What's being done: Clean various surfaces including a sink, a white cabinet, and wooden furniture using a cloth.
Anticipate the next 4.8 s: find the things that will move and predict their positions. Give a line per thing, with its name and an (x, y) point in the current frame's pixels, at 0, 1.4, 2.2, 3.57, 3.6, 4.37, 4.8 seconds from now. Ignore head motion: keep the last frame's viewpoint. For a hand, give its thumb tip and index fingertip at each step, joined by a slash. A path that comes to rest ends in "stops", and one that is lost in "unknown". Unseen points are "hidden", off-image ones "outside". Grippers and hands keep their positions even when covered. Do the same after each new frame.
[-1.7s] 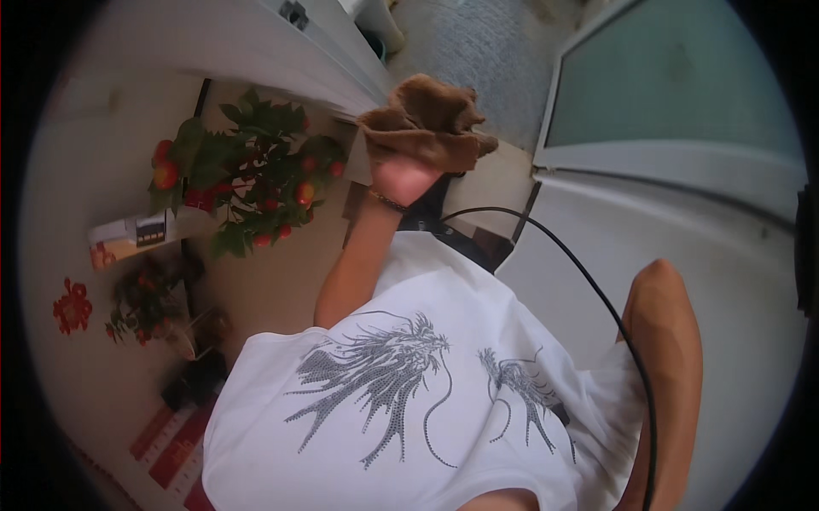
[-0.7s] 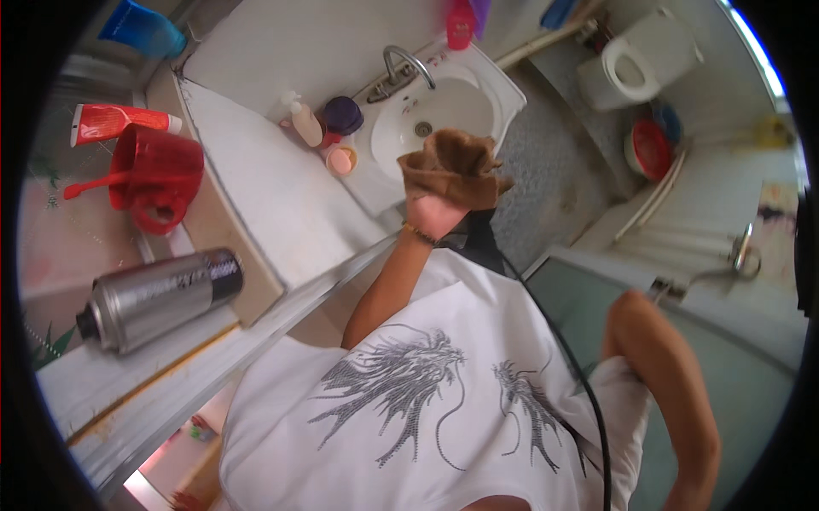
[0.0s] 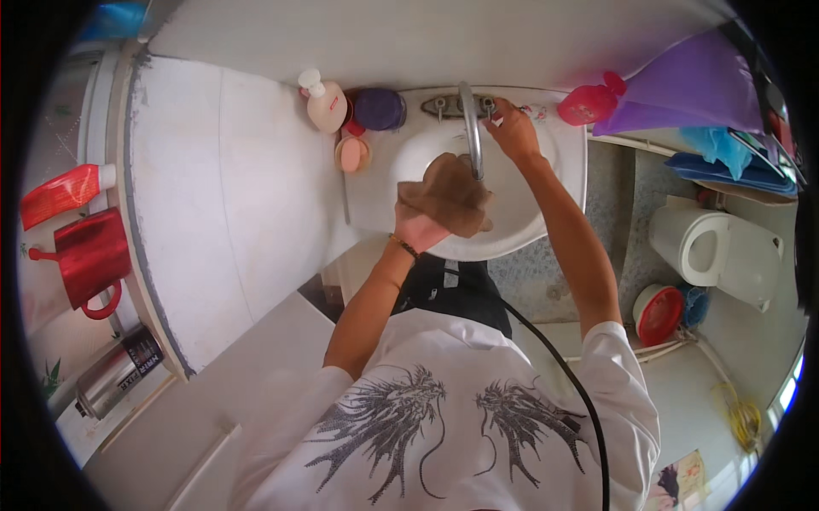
brown cloth: (448, 194) (502, 176) (522, 182) (519, 170) (507, 168) (497, 167) (507, 177)
metal faucet handle: (488, 106) (458, 134) stops
left hand: (416, 178)/(455, 168) (482, 154)/(509, 147) (506, 162)/(530, 166) (517, 169)/(512, 166) (504, 169)/(499, 167) (475, 174)/(476, 172) (501, 155)/(528, 160)
right hand: (485, 120)/(493, 98) (538, 207)/(537, 199) (537, 159)/(532, 164) (529, 143)/(520, 146) (514, 146)/(506, 151) (497, 155)/(500, 147) (508, 166)/(514, 166)

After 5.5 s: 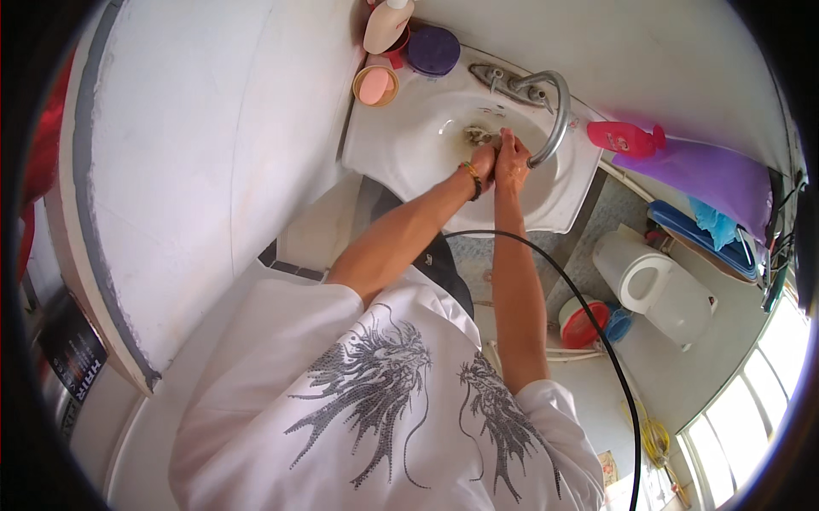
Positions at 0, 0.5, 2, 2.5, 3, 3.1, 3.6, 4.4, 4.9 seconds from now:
brown cloth: (494, 147) hidden (469, 147) (500, 139) (481, 149) (485, 170) (504, 139) (498, 150) (498, 150)
left hand: (490, 126)/(509, 140) (508, 114)/(502, 134) (449, 128)/(453, 125) (480, 123)/(498, 138) (483, 116)/(514, 148) (497, 115)/(515, 150) (507, 136)/(494, 129) (488, 133)/(510, 139) (501, 129)/(507, 135)
right hand: (504, 130)/(501, 134) (502, 126)/(511, 116) (497, 133)/(489, 130) (497, 126)/(506, 126) (490, 136)/(488, 134) (503, 133)/(501, 135) (521, 115)/(517, 118) (527, 109)/(545, 99) (524, 106)/(520, 104)

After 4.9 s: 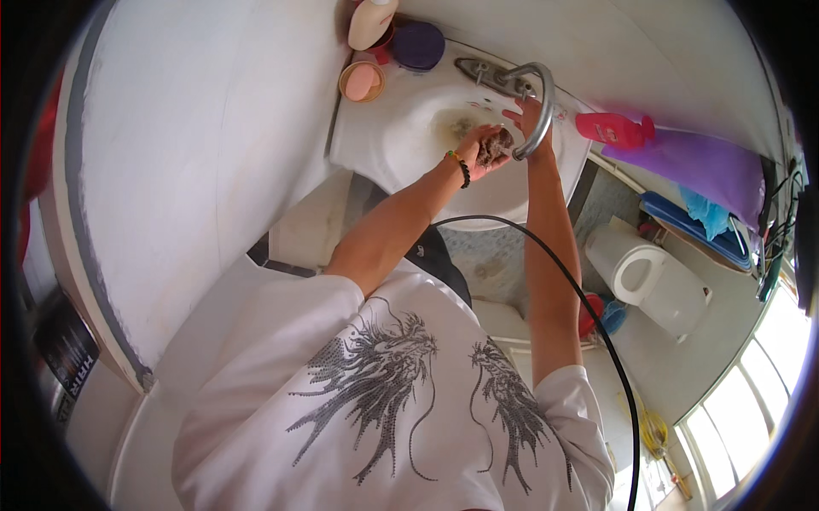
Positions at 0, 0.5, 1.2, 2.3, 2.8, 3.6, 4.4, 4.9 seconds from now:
brown cloth: (494, 146) (475, 158) hidden (471, 140) (457, 128) (448, 125) (443, 122) (434, 128)
left hand: (496, 125)/(502, 131) (481, 132)/(494, 151) (467, 115)/(465, 136) (449, 117)/(463, 102) (430, 136)/(437, 115) (398, 134)/(407, 124) (436, 109)/(440, 122) (439, 142)/(435, 139)
right hand: (519, 103)/(515, 101) (491, 142)/(490, 142) (481, 123)/(478, 119) (501, 149)/(495, 135) (491, 124)/(480, 124) (493, 128)/(488, 121) (454, 139)/(466, 121) (458, 152)/(464, 124)

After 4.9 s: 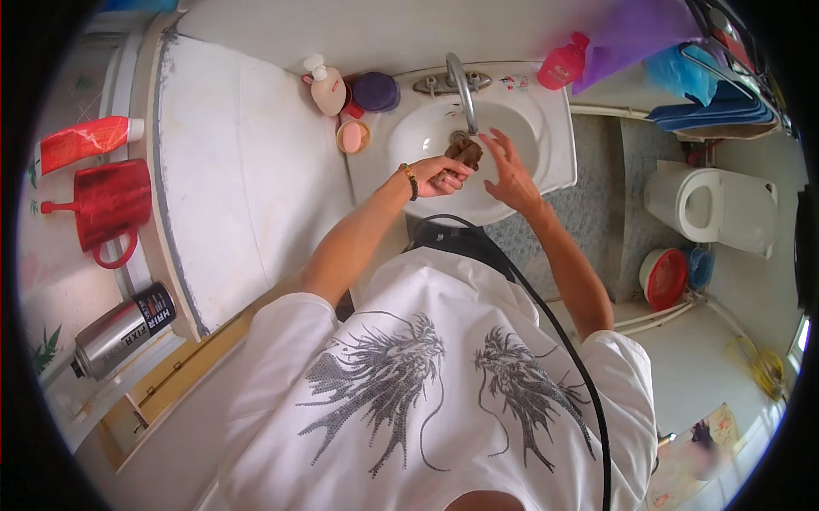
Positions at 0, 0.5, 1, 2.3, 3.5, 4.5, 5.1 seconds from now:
brown cloth: (461, 157) (473, 179) (475, 219) (478, 190) (472, 205) (456, 188) (431, 256)
left hand: (469, 167)/(466, 166) (471, 154)/(507, 167) (453, 158)/(507, 182) (492, 193)/(477, 201) (493, 210)/(474, 206) (446, 197)/(437, 199) (441, 263)/(440, 268)
right hand: (489, 170)/(482, 143) (481, 157)/(479, 147) (482, 198)/(475, 190) (475, 185)/(480, 159) (479, 193)/(480, 188) (484, 187)/(487, 186) (683, 85)/(658, 58)

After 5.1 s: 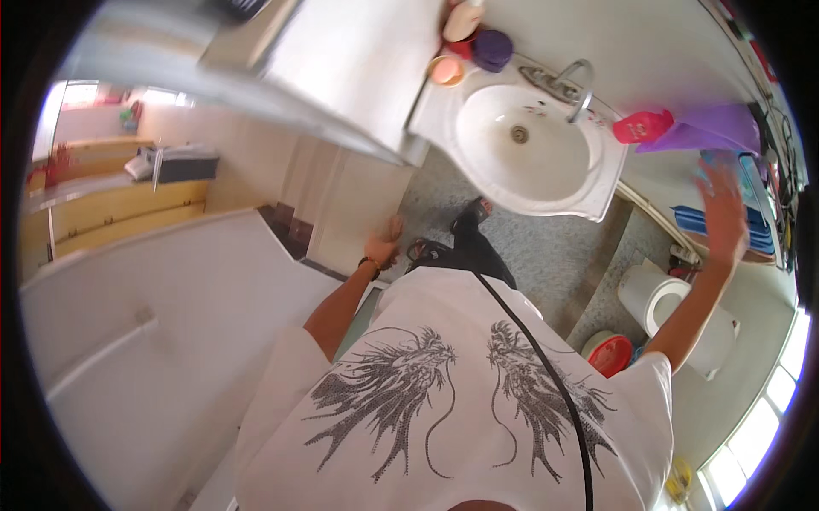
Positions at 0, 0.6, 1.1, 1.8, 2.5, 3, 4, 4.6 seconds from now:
brown cloth: (392, 231) (381, 287) (357, 294) (243, 184) (225, 172) (202, 130) (186, 115) (155, 147)
left hand: (398, 242)/(395, 247) (389, 280)/(390, 284) (348, 284)/(359, 286) (238, 184)/(239, 178) (222, 183)/(219, 174) (213, 142)/(208, 136) (178, 119)/(181, 117) (152, 158)/(153, 162)
right hand: (697, 181)/(685, 156) (571, 198)/(559, 196) (428, 156)/(432, 155) (241, 180)/(243, 171) (215, 147)/(217, 144) (188, 122)/(187, 124) (187, 102)/(189, 108) (151, 136)/(151, 130)

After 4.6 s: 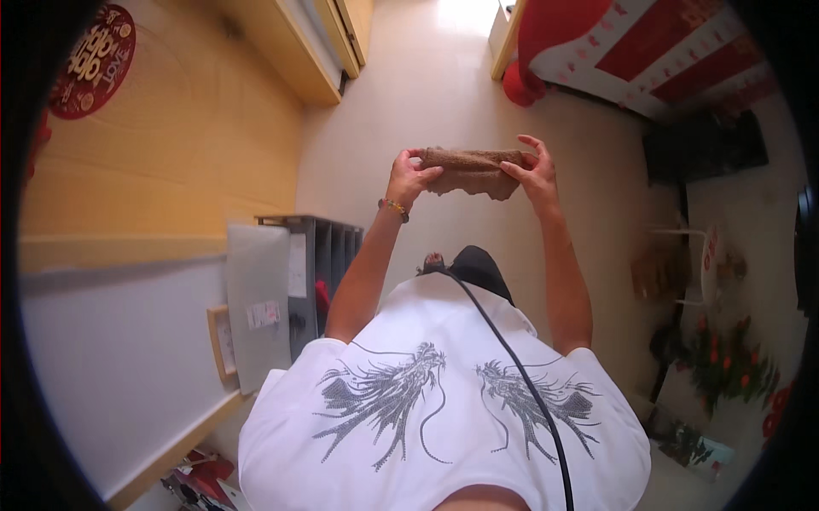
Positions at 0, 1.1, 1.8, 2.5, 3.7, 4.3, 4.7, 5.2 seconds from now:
brown cloth: (471, 172) (581, 181) outside (627, 4) (645, 110) (627, 89) (606, 74) (623, 78)
grey pencil case with round emblem: hidden (577, 121) (577, 121) (577, 121) (580, 119) (558, 48) (558, 49) (551, 46)
left hand: (441, 167)/(425, 151) (547, 213)/(545, 182) outside (623, 0)/(628, 2) (628, 95)/(626, 93) (604, 45)/(604, 44) (604, 43)/(602, 42) (599, 42)/(598, 41)
right hand: (504, 165)/(514, 144) (603, 169)/(607, 152) outside (626, 7)/(633, 11) (639, 104)/(643, 106) (621, 83)/(627, 88) (600, 65)/(607, 70) (617, 70)/(623, 75)

